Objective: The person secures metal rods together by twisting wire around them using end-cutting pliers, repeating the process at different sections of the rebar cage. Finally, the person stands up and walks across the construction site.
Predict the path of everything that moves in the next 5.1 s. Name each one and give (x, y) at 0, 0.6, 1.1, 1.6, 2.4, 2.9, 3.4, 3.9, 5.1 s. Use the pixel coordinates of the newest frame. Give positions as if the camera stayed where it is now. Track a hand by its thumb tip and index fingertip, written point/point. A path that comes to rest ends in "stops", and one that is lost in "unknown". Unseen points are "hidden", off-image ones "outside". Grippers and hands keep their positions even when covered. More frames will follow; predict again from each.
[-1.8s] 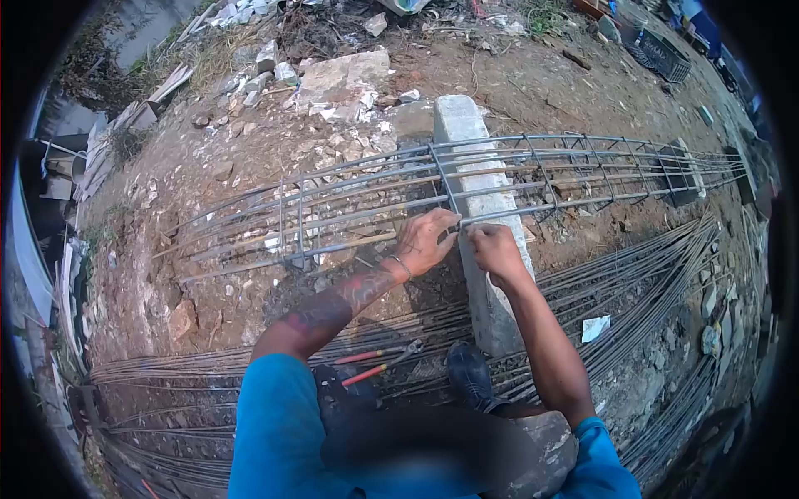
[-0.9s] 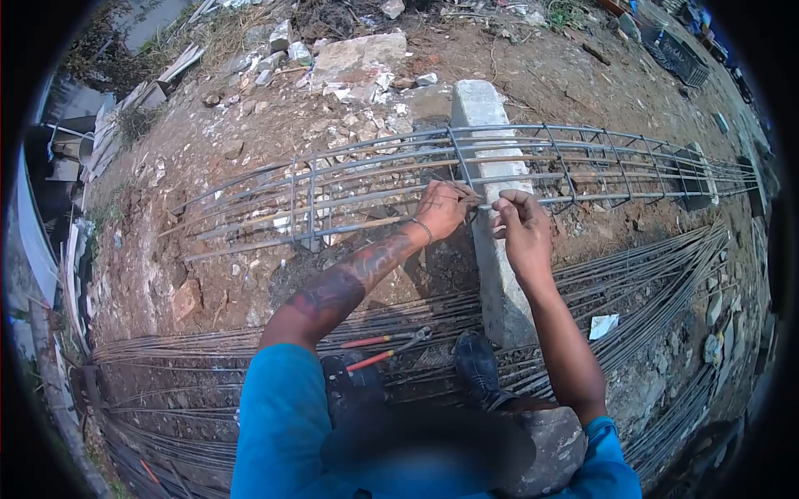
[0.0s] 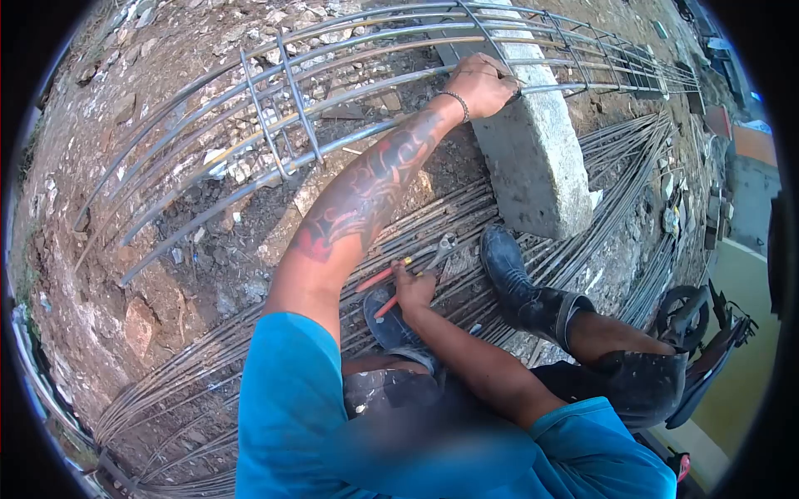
end-cutting pliers with orange-red handles: (411, 269) (440, 217) (557, 171) (546, 159) (555, 157) (574, 114) (577, 146) (581, 127) (593, 129)
thin steel tie wire: (514, 87) (513, 86) (510, 85) (506, 94) (509, 103) hidden hidden hidden hidden
left hand: (507, 88)/(506, 92) (503, 90)/(509, 91) (502, 96)/(508, 90) (509, 97)/(508, 96) (508, 100)/(514, 97) (566, 154)/(578, 103) (575, 132)/(572, 126) (533, 39)/outside (579, 136)/(591, 121)
right hand: (394, 256)/(408, 264) (426, 220)/(427, 217) (563, 174)/(551, 173) (557, 156)/(540, 161) (557, 147)/(543, 156) (584, 142)/(579, 124) (608, 168)/(587, 171) (609, 161)/(615, 160) (604, 131)/(608, 131)

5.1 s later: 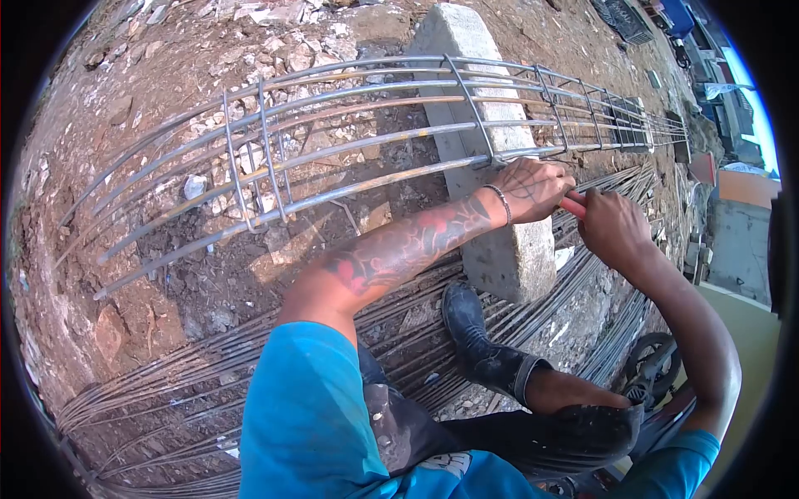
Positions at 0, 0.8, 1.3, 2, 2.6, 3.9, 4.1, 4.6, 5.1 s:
end-cutting pliers with orange-red handles: (564, 200) (559, 175) (562, 200) (540, 221) (549, 222) (557, 225) (562, 221) (552, 201) (550, 192)
left hand: (549, 205)/(564, 190) (559, 196)/(544, 103) (564, 202)/(561, 188) (490, 104)/(456, 56) (534, 263)/(543, 239) (549, 246)/(562, 225) (554, 240)/(558, 220) (554, 215)/(564, 203) (561, 196)/(565, 189)
right hand: (574, 205)/(580, 203) (588, 177)/(594, 177) (590, 225)/(573, 236) (556, 263)/(561, 250) (564, 251)/(564, 233) (562, 244)/(573, 246) (569, 250)/(584, 238) (588, 232)/(596, 219) (578, 218)/(593, 205)

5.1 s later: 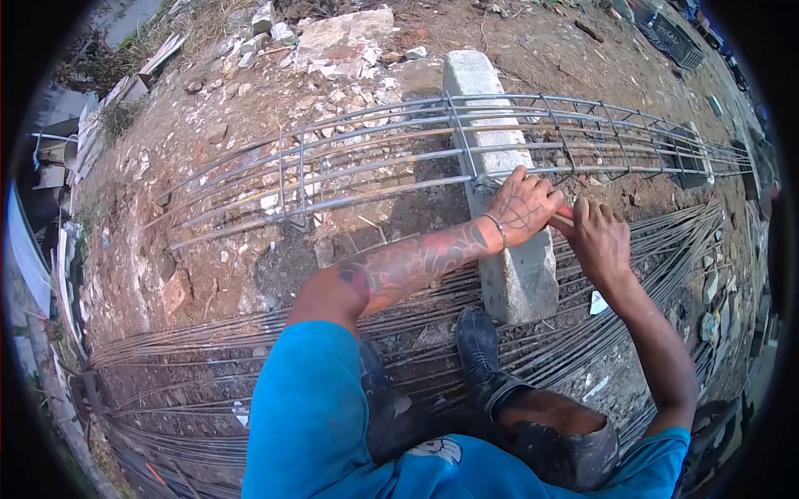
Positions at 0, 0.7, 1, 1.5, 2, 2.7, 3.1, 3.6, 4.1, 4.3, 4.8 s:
end-cutting pliers with orange-red handles: (556, 213) (553, 278) (544, 278) (535, 270) (544, 267) stops
thin steel tie wire: hidden hidden (516, 197) (521, 184) (561, 214) (489, 167) (482, 172) (540, 147) (542, 154) (527, 148) (503, 102)
left hand: (546, 208)/(549, 200) (536, 274)/(550, 263) (525, 190)/(521, 197) (505, 136)/(528, 177) (523, 242)/(512, 231) (471, 105)/(448, 96) (475, 105)/(453, 97) (470, 84)/(459, 77) (556, 197)/(555, 203) (517, 170)/(521, 169) (470, 125)/(475, 128)
right hand: (568, 231)/(583, 214) (572, 299)/(575, 276) (561, 306)/(564, 303) (529, 247)/(535, 227) (599, 214)/(596, 221) (491, 169)/(496, 161) (478, 170)/(480, 170) (542, 138)/(533, 147) (540, 101)/(526, 112) (526, 93)/(513, 96) (499, 99)/(494, 101)

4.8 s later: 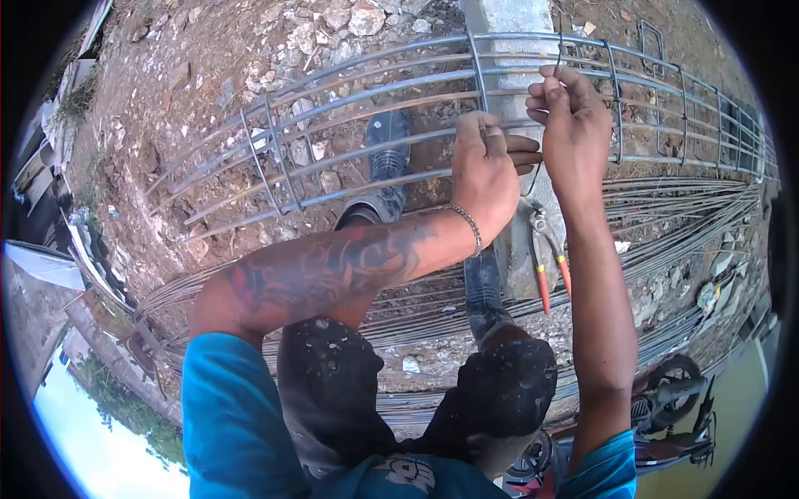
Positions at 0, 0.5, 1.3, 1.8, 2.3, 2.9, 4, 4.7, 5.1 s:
thin steel tie wire: (553, 87) (517, 116) (488, 56) (475, 50) (476, 42) (476, 40) (464, 51) (477, 51) (488, 64)
left hand: (495, 124)/(502, 124) (449, 363)/(471, 288) (452, 32)/(465, 39) (476, 30)/(469, 38) (474, 15)/(469, 25) (464, 37)/(468, 28) (456, 67)/(443, 64) (473, 43)/(466, 63) (472, 58)/(469, 71)
right hand: (549, 85)/(539, 75) (514, 103)/(512, 101) (506, 80)/(507, 83) (477, 58)/(490, 63) (490, 61)/(490, 59) (481, 56)/(481, 52) (470, 36)/(481, 57) (473, 37)/(482, 49) (472, 46)/(489, 63)

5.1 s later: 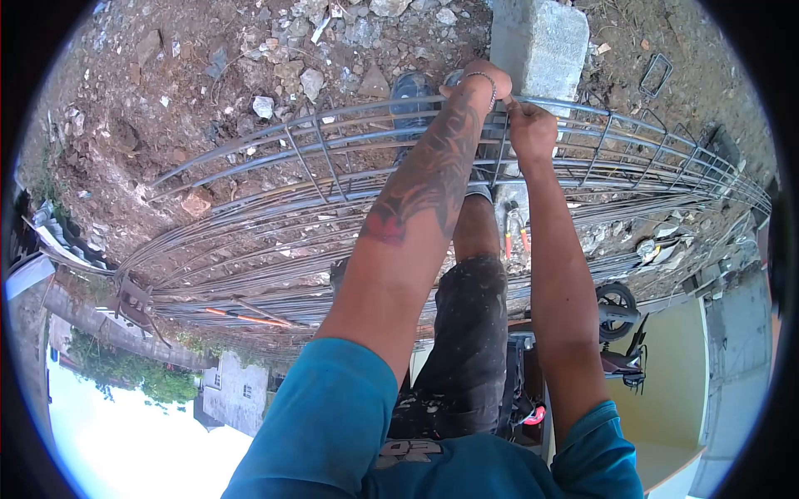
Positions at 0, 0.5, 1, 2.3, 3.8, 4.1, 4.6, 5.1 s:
end-cutting pliers with orange-red handles: (516, 231) (516, 231) (516, 231) (518, 231) (510, 114) (519, 121) (514, 121) hidden
thin steel tie wire: (509, 102) (508, 98) (520, 99) (506, 91) (480, 76) (482, 75) (488, 78) (501, 89)
left hand: (496, 85)/(488, 88) (502, 97)/(507, 91) (509, 107)/(507, 94) (500, 74)/(494, 81) (497, 80)/(499, 83) (494, 80)/(505, 84) (498, 85)/(506, 90) (562, 227)/(544, 167)
right hand: (506, 100)/(512, 110) (513, 102)/(508, 110) (539, 100)/(531, 95) (508, 241)/(522, 236) (557, 102)/(570, 125) (563, 100)/(577, 122) (545, 99)/(546, 117) (583, 92)/(579, 76)

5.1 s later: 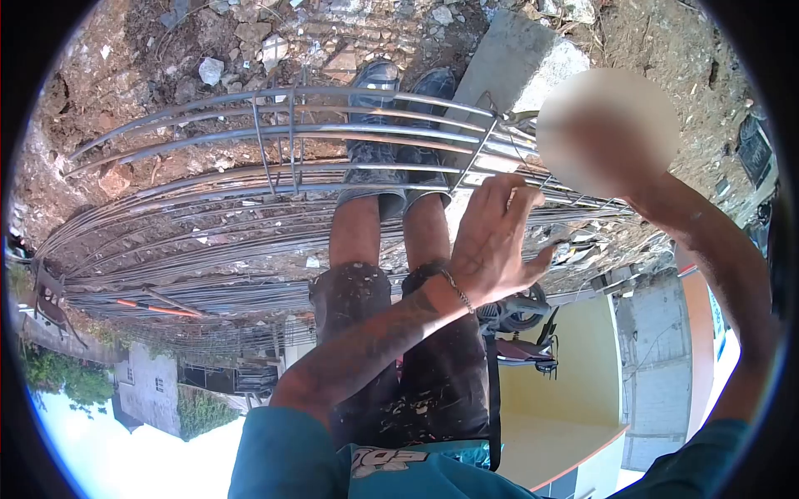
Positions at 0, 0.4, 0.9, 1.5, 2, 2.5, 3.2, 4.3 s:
end-cutting pliers with orange-red handles: hidden hidden hidden hidden (540, 58) (557, 76) (553, 73) (541, 72)
left hand: (543, 254)/(541, 202) (574, 154)/(566, 133) (579, 103)/(567, 76) unknown
right hand: (581, 138)/(582, 123) (592, 163)/(599, 140) (589, 83)/(587, 65) unknown

